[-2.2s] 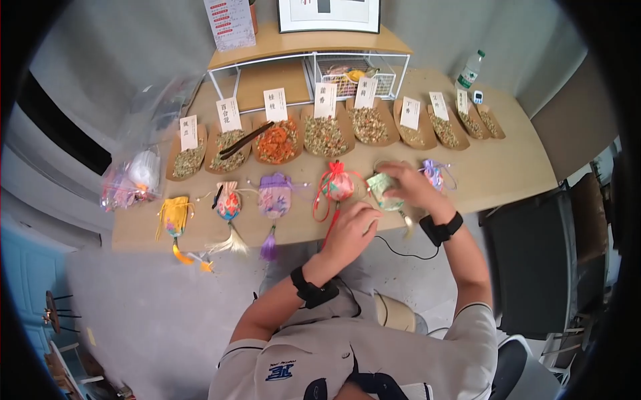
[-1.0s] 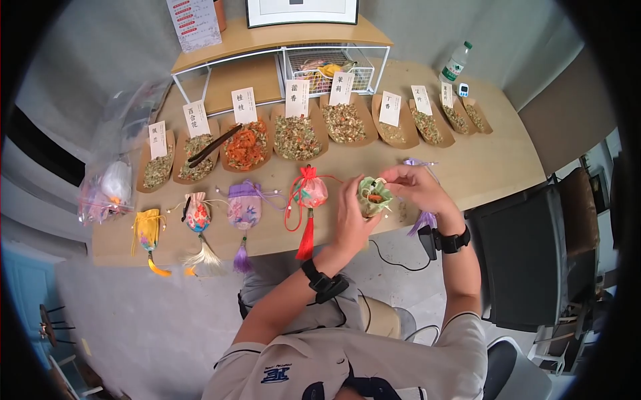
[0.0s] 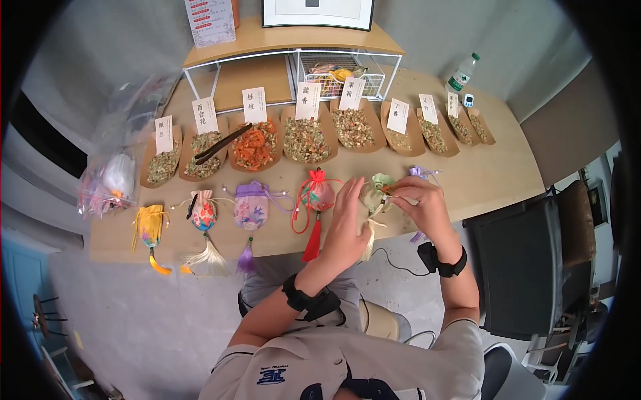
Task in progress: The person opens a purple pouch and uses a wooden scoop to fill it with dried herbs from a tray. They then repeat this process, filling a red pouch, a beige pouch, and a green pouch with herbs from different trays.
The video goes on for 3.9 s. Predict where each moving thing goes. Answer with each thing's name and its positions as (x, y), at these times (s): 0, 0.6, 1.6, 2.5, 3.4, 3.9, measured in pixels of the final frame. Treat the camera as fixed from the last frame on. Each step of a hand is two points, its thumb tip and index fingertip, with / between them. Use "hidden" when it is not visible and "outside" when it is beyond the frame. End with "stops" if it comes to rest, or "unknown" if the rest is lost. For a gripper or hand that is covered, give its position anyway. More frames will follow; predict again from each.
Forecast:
light green drawstring pouch: (376, 194) (378, 198) (370, 201) (379, 197) (363, 163) (362, 164)
dark wooden tongs: (222, 143) (222, 143) (214, 148) (370, 104) (371, 123) (372, 127)
left hand: (372, 229)/(359, 177) (384, 214)/(369, 179) (381, 208)/(359, 184) (386, 208)/(369, 180) (374, 173)/(351, 151) (373, 171)/(349, 153)
right hand: (394, 201)/(394, 194) (386, 217)/(384, 207) (242, 140)/(225, 134) (380, 106)/(381, 101) (376, 125)/(381, 115) (374, 128)/(383, 122)

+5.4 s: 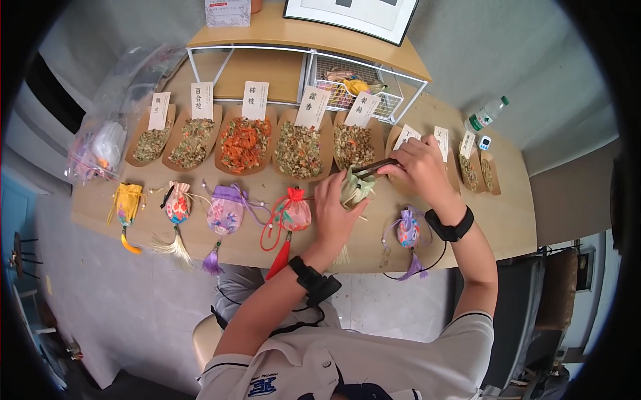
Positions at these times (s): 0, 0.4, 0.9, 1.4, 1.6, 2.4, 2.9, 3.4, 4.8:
dark wooden tongs: (377, 167) (387, 142) (374, 143) (369, 151) (369, 151) (388, 143) (373, 152) stops
right hand: (381, 173)/(395, 162) (393, 147)/(405, 137) (378, 144)/(389, 139) (373, 154)/(384, 146) (374, 152)/(385, 145) (393, 148)/(406, 141) (377, 153)/(389, 146) (376, 157)/(388, 149) (379, 158)/(392, 150)

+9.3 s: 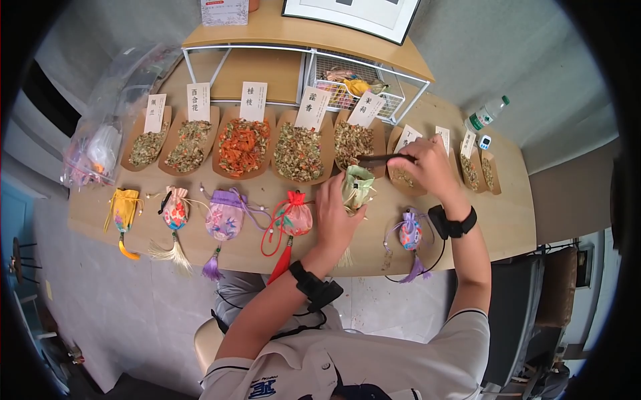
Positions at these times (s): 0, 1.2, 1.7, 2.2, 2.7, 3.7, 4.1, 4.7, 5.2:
dark wooden tongs: (383, 158) (368, 159) (381, 166) (377, 133) (370, 158) (381, 169) (375, 136) (366, 146) (366, 155)
right hand: (389, 164)/(401, 158) (373, 161)/(386, 157) (389, 170)/(402, 164) (381, 137)/(396, 138) (376, 163)/(389, 154) (390, 176)/(402, 166) (381, 141)/(395, 138) (374, 148)/(378, 141) (373, 157)/(384, 151)

